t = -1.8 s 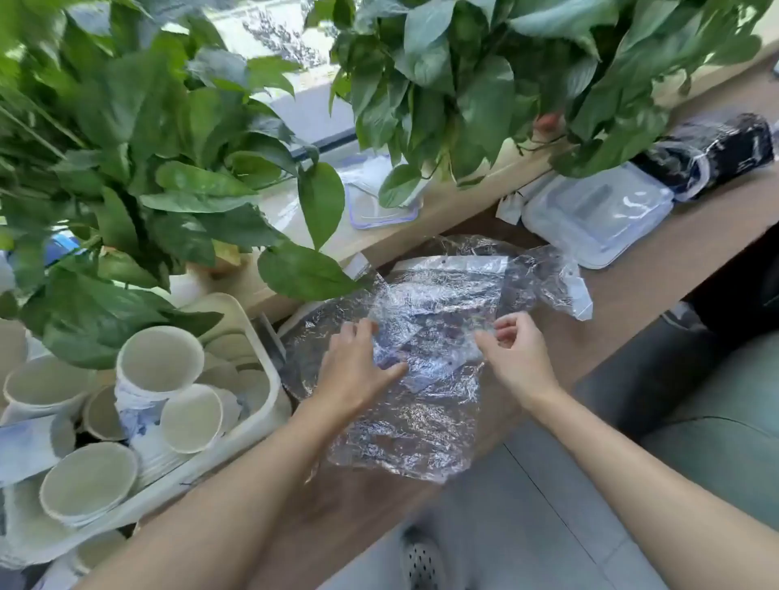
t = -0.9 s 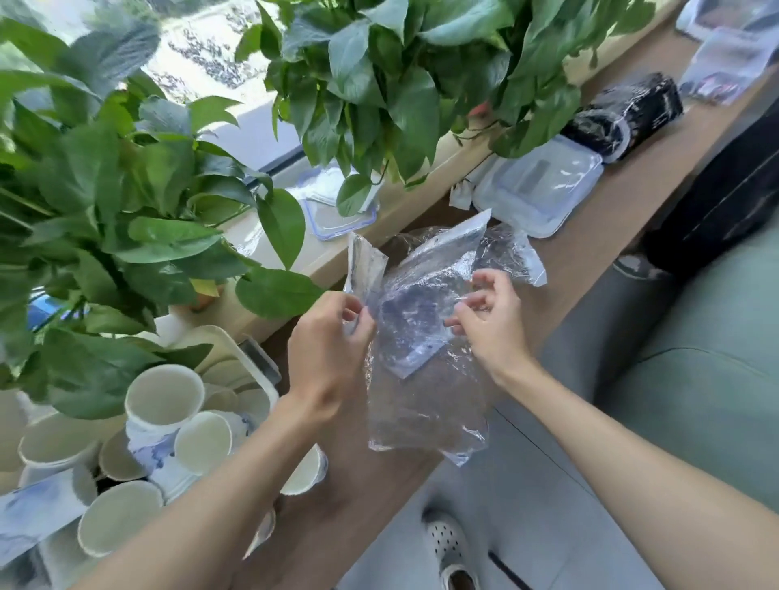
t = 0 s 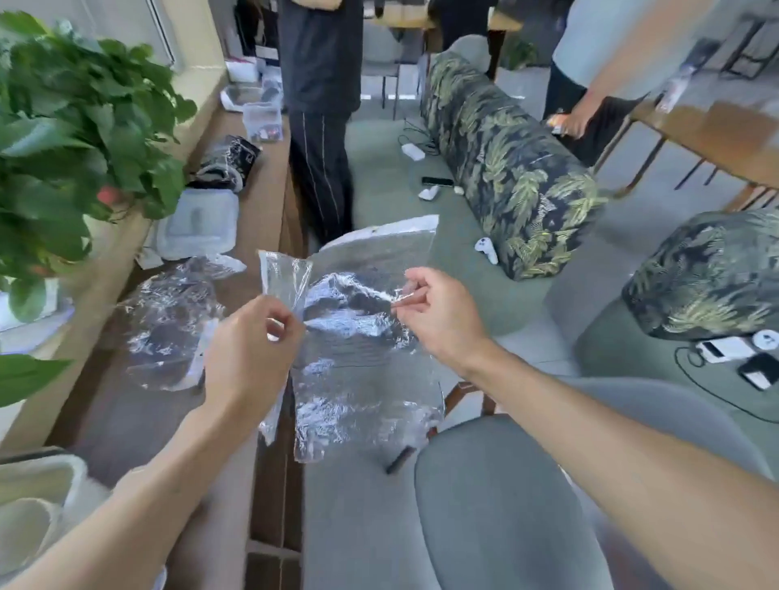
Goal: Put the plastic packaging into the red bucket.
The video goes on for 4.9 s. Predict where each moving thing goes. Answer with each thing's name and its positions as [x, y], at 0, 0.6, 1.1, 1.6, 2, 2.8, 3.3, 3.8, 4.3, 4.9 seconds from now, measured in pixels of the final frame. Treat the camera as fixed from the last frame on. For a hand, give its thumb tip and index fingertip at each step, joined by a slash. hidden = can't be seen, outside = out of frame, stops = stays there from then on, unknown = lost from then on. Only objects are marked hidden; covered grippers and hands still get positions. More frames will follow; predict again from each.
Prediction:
clear plastic bag with white header: [363, 341] [679, 480] outside outside outside outside outside stops
left hand: [291, 318]/[295, 324] [609, 430]/[609, 438] outside outside outside outside outside [755, 570]/[719, 532] [232, 420]/[224, 416] [162, 327]/[147, 335]
right hand: [402, 309]/[402, 275] [755, 469]/[754, 475] outside outside outside outside outside outside [333, 369]/[325, 363] [195, 290]/[200, 282]

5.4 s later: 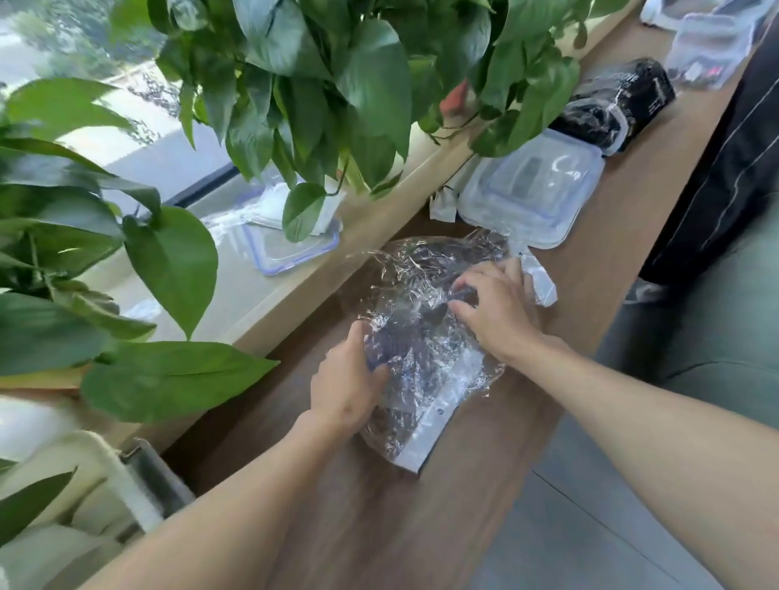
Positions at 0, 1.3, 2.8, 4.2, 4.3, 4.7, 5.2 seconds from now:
crumpled clear plastic packaging: [426, 341] hidden hidden outside outside hidden hidden

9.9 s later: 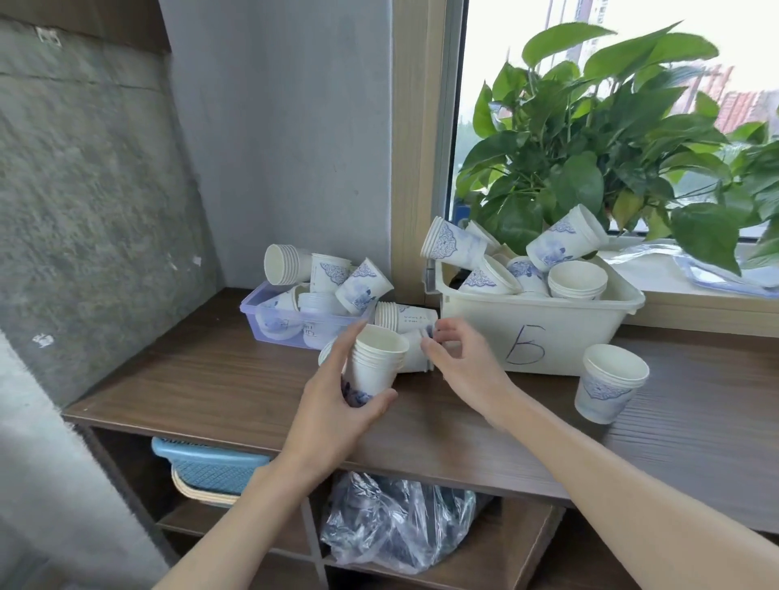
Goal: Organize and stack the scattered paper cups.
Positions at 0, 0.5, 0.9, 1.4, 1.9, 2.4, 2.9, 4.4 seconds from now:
blue-patterned paper cup stack: [371, 369] [337, 373] [348, 372] [353, 366] [350, 364] [283, 379] [290, 382] [348, 380]
blue-patterned paper cup: [382, 343] [349, 348] [359, 349] hidden hidden hidden hidden hidden
blue-patterned paper cup: [414, 350] [399, 347] [411, 311] [375, 326] [364, 333] [292, 350] [301, 353] hidden
short stack of blue-patterned paper cups: [329, 356] [329, 356] [329, 356] [329, 356] [329, 356] [349, 359] [368, 336] [358, 348]
left hand: [393, 392]/[368, 323] [353, 397]/[329, 321] [369, 396]/[350, 320] [375, 392]/[355, 314] [373, 388]/[357, 306] [300, 401]/[283, 330] [308, 405]/[289, 331] [363, 399]/[342, 317]
right hand: [423, 337]/[432, 321] [417, 349]/[418, 352] [440, 314]/[432, 301] [399, 330]/[396, 325] [369, 331]/[376, 307] [322, 367]/[350, 333] [360, 348]/[366, 296] [382, 331]/[385, 320]

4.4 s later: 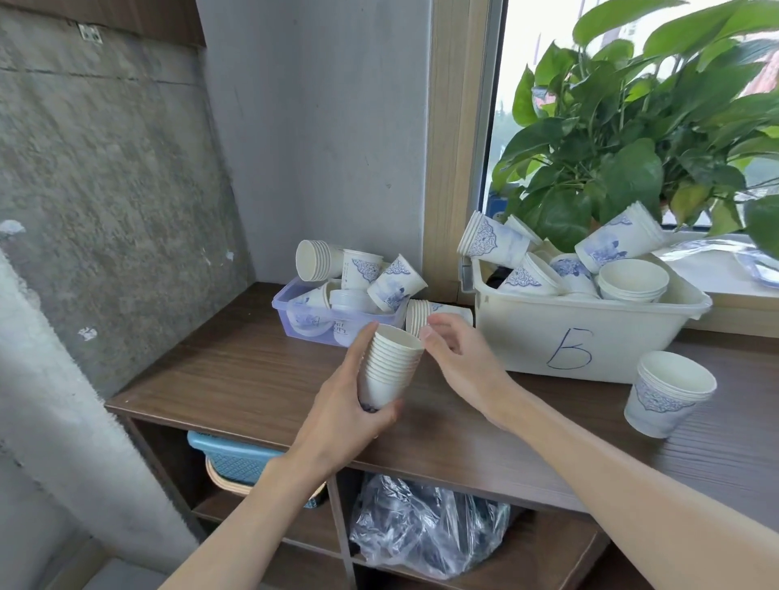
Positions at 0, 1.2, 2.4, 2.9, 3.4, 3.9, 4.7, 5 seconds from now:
blue-patterned paper cup stack: [382, 382] [359, 371] [367, 376] [365, 376] [350, 366] [346, 366] [342, 365] [332, 360]
short stack of blue-patterned paper cups: [394, 349] [368, 335] hidden hidden hidden hidden hidden hidden
short stack of blue-patterned paper cups: [438, 316] [414, 342] [380, 311] [372, 312] [361, 305] [355, 303] hidden hidden
blue-patterned paper cup: [397, 283] [397, 283] [397, 283] [397, 283] [396, 279] [390, 233] [356, 296] [346, 289]
left hand: [398, 403]/[378, 317] [381, 383]/[348, 316] [387, 389]/[359, 332] [389, 387]/[350, 326] [373, 378]/[336, 321] [370, 376]/[334, 321] [369, 374]/[329, 319] [358, 365]/[315, 317]
right hand: [419, 332]/[421, 320] [413, 366]/[418, 319] [375, 312]/[395, 279] [367, 315]/[378, 291] [404, 290]/[406, 273] [417, 234]/[411, 232] [355, 288]/[357, 272] [359, 263]/[368, 243]

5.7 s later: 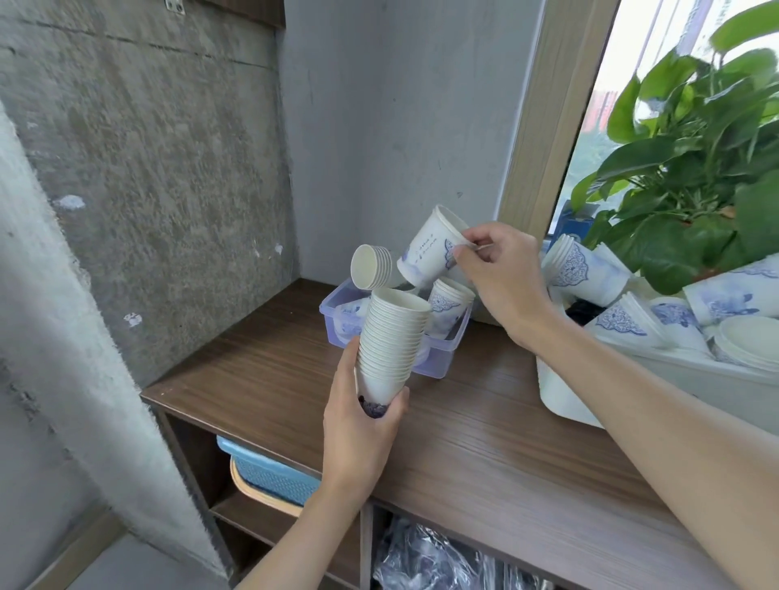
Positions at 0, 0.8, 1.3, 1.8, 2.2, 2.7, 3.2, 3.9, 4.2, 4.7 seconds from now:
blue-patterned paper cup stack: [380, 384] [387, 388] [478, 427] [620, 505] [606, 495] [528, 469] [442, 424] [344, 384] [335, 378] [333, 373]
blue-patterned paper cup: [432, 248] [406, 300] [499, 318] [665, 371] [653, 375] [582, 363] hidden hidden hidden hidden
short stack of blue-patterned paper cups: outside outside outside outside outside outside [517, 324] [360, 286] [330, 283] [343, 283]
translucent purple plastic basket: [363, 328] [363, 328] [363, 328] [363, 328] [363, 328] [363, 328] [363, 328] [363, 328] [398, 343] [410, 358]
left hand: [408, 391]/[367, 334] [413, 398]/[375, 338] [508, 425]/[479, 362] [668, 498]/[626, 418] [673, 515]/[601, 410] [569, 477]/[547, 399] [477, 439]/[458, 370] [374, 382]/[341, 333] [363, 370]/[322, 327] [360, 374]/[325, 331]
right hand: [455, 250]/[454, 240] [418, 289]/[416, 286] [545, 335]/[537, 313] outside outside outside [555, 298]/[548, 293] [432, 317]/[432, 298] [435, 349]/[422, 341] [462, 355]/[451, 359]

